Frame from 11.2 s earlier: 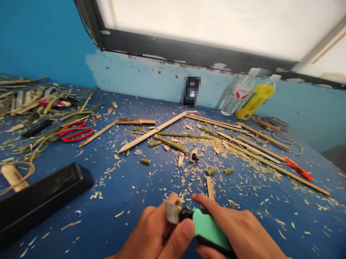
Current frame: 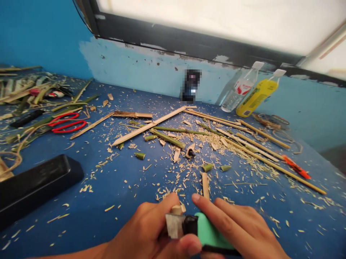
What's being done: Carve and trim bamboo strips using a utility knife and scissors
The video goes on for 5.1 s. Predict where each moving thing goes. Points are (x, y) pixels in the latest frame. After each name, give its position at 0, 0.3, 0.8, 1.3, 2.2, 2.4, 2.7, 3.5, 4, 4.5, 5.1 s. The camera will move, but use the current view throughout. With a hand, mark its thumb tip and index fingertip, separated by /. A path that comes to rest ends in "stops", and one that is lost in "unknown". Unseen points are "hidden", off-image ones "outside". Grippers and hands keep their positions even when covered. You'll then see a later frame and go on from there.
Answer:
green and black utility knife: (207, 232) (208, 238) (203, 229) (203, 225) (204, 219) (204, 216) (219, 205) (206, 218) (203, 218) (201, 216) (204, 225)
short green bamboo piece: (174, 219) (174, 221) (171, 221) (166, 213) (173, 212) (172, 209) (172, 199) (177, 205) (170, 213) (168, 212) (173, 212)
left hand: (201, 236)/(183, 232) (201, 244)/(182, 236) (200, 225)/(182, 240) (198, 212)/(178, 237) (201, 212)/(188, 233) (196, 202)/(184, 235) (182, 203)/(180, 212) (191, 222)/(181, 227) (192, 211)/(182, 226) (191, 209)/(179, 226) (189, 223)/(182, 228)
right hand: (209, 252)/(194, 193) (215, 257)/(198, 194) (198, 238)/(196, 193) unknown

